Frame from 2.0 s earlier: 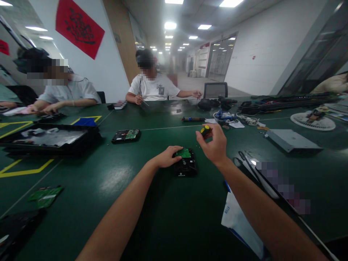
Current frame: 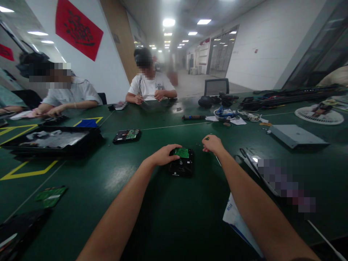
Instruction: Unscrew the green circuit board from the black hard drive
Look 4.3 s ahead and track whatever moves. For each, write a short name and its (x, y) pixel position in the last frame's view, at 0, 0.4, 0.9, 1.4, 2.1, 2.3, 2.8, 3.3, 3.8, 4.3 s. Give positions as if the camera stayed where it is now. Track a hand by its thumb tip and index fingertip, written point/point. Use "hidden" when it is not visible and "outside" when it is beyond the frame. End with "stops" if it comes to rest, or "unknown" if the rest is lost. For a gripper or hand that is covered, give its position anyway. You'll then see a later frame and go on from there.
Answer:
yellow and black screwdriver: (207, 138) (206, 144) (203, 144) (197, 148) (201, 145) (201, 145) (205, 138) (208, 138) (209, 130) (209, 130)
right hand: (201, 142)/(201, 143) (200, 146)/(202, 145) (200, 146)/(200, 146) (195, 148)/(195, 148) (199, 145)/(201, 146) (199, 146)/(201, 146) (204, 139)/(205, 134) (208, 139)/(209, 134) (207, 132)/(209, 123) (206, 133)/(211, 119)

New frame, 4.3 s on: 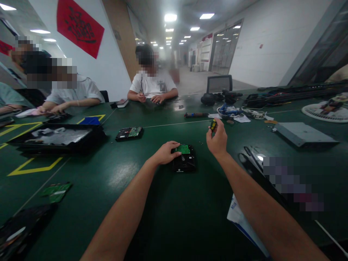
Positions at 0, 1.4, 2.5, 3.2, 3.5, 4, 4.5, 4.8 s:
yellow and black screwdriver: (213, 127) (197, 132) (195, 132) (196, 132) (197, 132) (196, 133) stops
right hand: (210, 130)/(216, 116) (194, 137)/(200, 122) (194, 137)/(198, 123) (194, 137)/(198, 122) (195, 137)/(200, 122) (193, 138)/(197, 123) stops

